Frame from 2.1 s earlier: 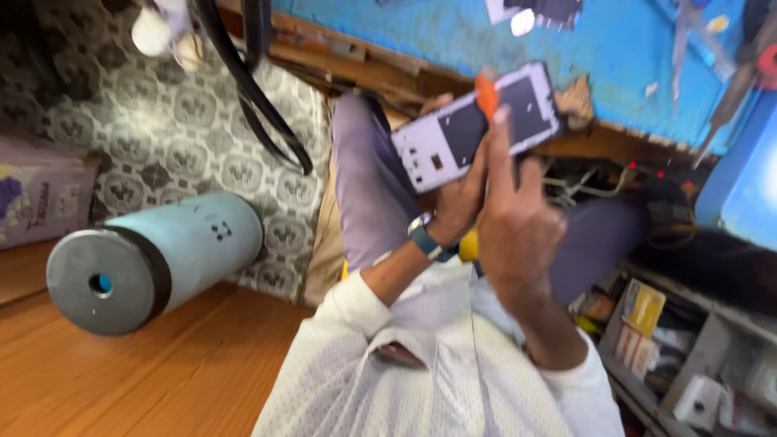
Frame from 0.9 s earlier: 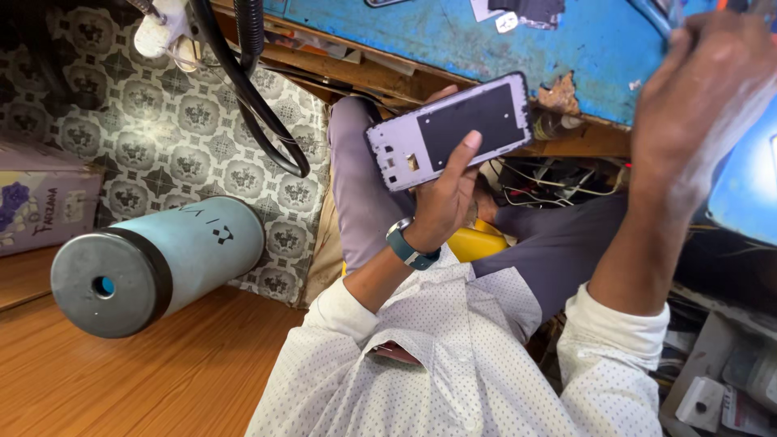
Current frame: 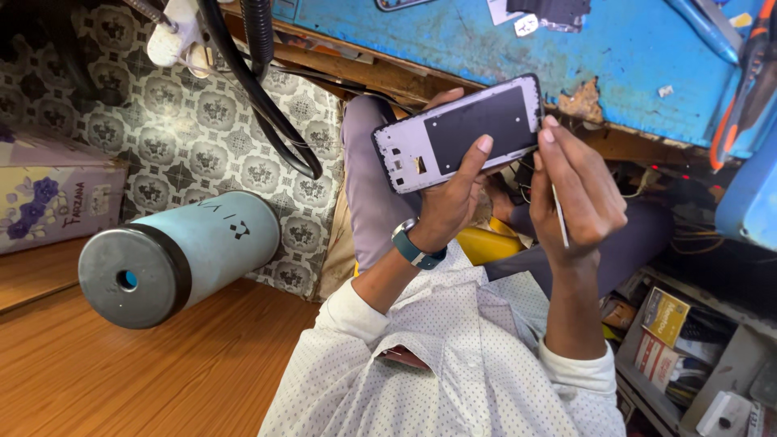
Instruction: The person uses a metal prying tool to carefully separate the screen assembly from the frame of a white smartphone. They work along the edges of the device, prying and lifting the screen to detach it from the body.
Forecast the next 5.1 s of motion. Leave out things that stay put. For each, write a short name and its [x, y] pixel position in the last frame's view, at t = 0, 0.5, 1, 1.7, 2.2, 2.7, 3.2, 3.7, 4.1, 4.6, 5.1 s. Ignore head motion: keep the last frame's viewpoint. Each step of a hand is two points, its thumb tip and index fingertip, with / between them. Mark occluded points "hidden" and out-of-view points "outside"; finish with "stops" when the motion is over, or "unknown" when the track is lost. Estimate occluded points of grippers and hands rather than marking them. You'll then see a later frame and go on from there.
flat metal prying tool: [556, 200] [561, 195] [550, 202] [534, 177] [571, 172] [542, 200] [563, 194] [565, 174] [553, 184] [550, 187] [538, 184]
right hand: [546, 144]/[548, 131] [549, 136]/[543, 120] [546, 132]/[537, 113] [518, 132]/[516, 113] [537, 122]/[542, 101] [535, 143]/[532, 129] [544, 130]/[541, 114] [544, 128]/[542, 112] [536, 127]/[533, 115] [531, 124]/[529, 116] [527, 130]/[523, 118]

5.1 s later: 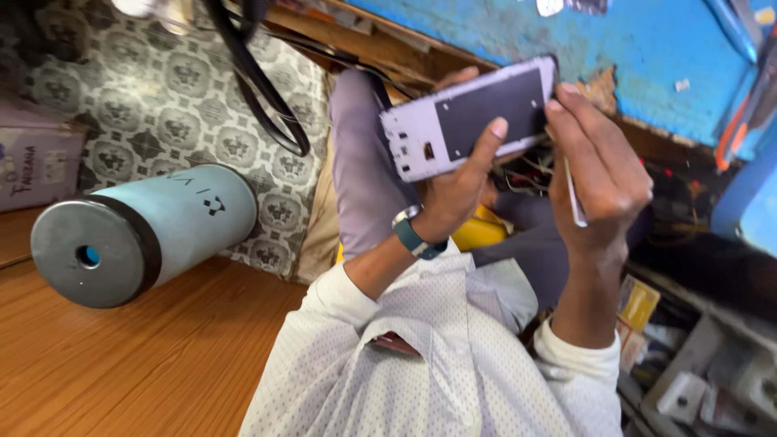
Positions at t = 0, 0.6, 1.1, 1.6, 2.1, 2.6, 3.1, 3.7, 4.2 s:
white smartphone frame with black panel: [470, 118] [472, 122] [474, 120] [469, 127] [470, 121] [480, 129] [484, 126] [477, 123] [473, 134]
orange toothbrush: [742, 100] [742, 100] [742, 100] [742, 100] [763, 51] [603, 126] [598, 136] [499, 151] [573, 205]
flat metal prying tool: [571, 178] [578, 194] [576, 173] [679, 59] stops
right hand: [558, 122]/[556, 108] [564, 127]/[562, 116] [568, 125]/[569, 116] [729, 90]/[755, 74] [746, 107]/[767, 96] [638, 183]/[622, 138] [582, 199]/[586, 133] [538, 197]/[537, 151] [581, 236]/[583, 183]

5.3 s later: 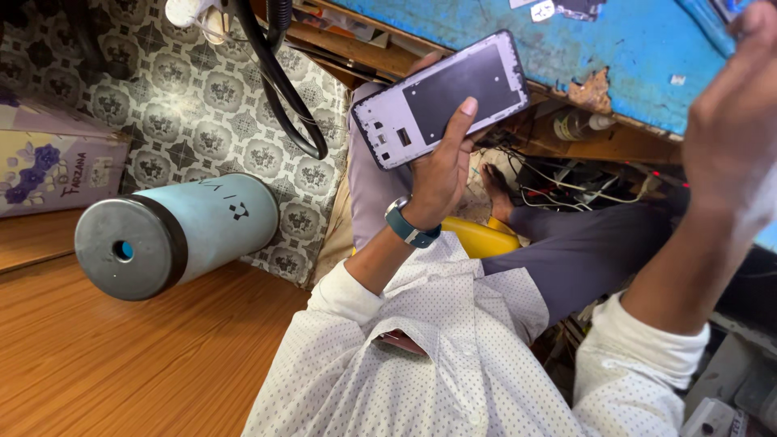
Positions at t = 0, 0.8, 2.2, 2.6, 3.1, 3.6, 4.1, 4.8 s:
flat metal prying tool: hidden [543, 179] [552, 173] [547, 173] [545, 161] [635, 134] [640, 166] [572, 228]
right hand: [759, 56]/[732, 43] [533, 137]/[533, 120] [535, 116]/[530, 99] [536, 113]/[531, 95] [534, 104]/[530, 86] [615, 93]/[615, 76] [646, 145]/[648, 126] [582, 190]/[575, 185]

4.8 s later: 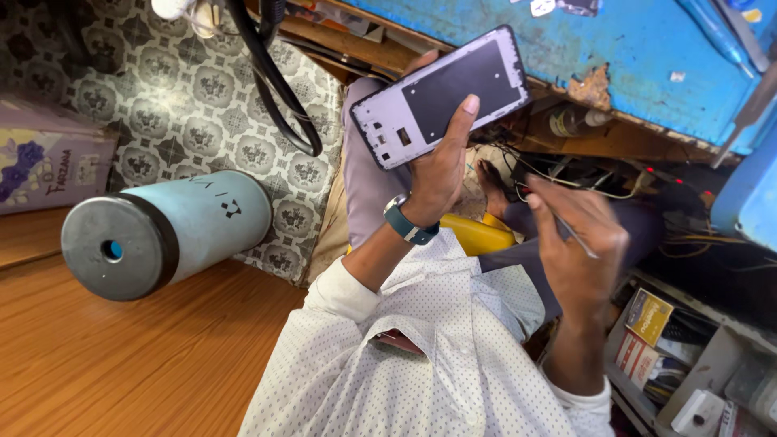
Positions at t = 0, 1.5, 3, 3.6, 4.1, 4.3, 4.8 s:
white smartphone frame with black panel: [439, 97] [505, 107] [500, 111] [504, 109] [501, 105] [502, 111] [503, 113]
flat metal prying tool: [562, 222] [539, 190] [526, 209] [546, 216] [534, 174] [536, 177] [533, 156]
left hand: [470, 103]/[435, 63] [500, 114]/[518, 111] [496, 115]/[524, 103] [499, 114]/[529, 100] [497, 113]/[517, 108] stops
right hand: [571, 184]/[565, 179] [537, 149]/[534, 130] [529, 170]/[533, 148] [543, 176]/[544, 157] [532, 150]/[533, 129] [527, 139]/[529, 116] [525, 112]/[528, 89]

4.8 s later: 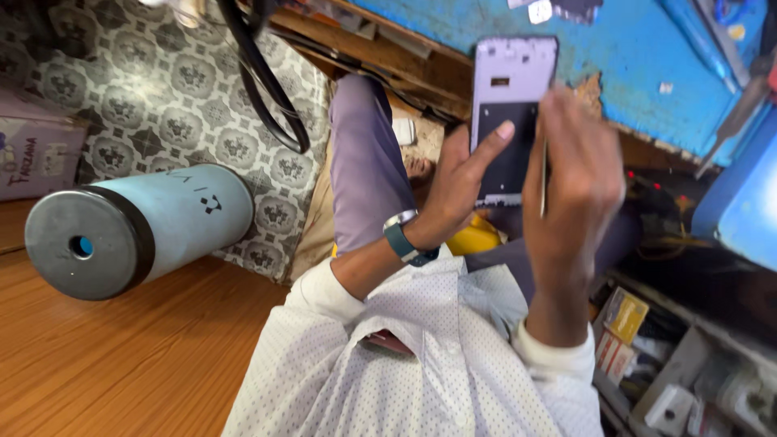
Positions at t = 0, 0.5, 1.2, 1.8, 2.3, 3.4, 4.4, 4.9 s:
white smartphone frame with black panel: [512, 120] [515, 115] [516, 124] [511, 121] [511, 115] [527, 106] [535, 100] [534, 104]
flat metal prying tool: [544, 166] [543, 215] [545, 193] [544, 165] [535, 182] [497, 138] [499, 142] [516, 139]
left hand: [507, 123]/[522, 114] [509, 120]/[527, 113] [509, 124]/[526, 113] [505, 127]/[520, 118] [506, 122]/[525, 112] [507, 132]/[520, 133] [511, 141]/[521, 128] [510, 135]/[522, 136]
right hand: [539, 121]/[543, 99] [542, 163]/[545, 141] [543, 142]/[549, 116] [542, 122]/[548, 90] [537, 149]/[542, 123] [499, 100]/[494, 76] [490, 100]/[487, 72] [498, 100]/[496, 74]

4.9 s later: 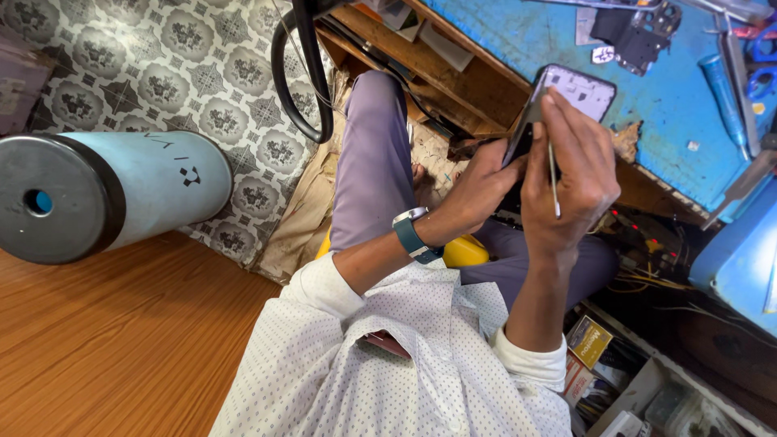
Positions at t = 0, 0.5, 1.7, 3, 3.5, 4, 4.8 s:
white smartphone frame with black panel: [559, 131] [556, 134] [554, 131] [542, 143] [515, 107] [509, 100] [514, 104]
flat metal prying tool: [552, 165] [551, 162] [548, 169] [638, 202] [666, 226] [632, 201] [648, 205]
left hand: [530, 157]/[540, 160] [528, 158]/[538, 159] [535, 149]/[542, 148] [534, 168]/[548, 153] [499, 92]/[489, 47] [474, 79]/[464, 56] [477, 85]/[470, 65]
right hand: [541, 124]/[547, 98] [547, 121]/[551, 98] [541, 121]/[540, 102] [599, 151]/[607, 134] [658, 184]/[677, 162] [611, 160]/[614, 147] [616, 159]/[615, 150]

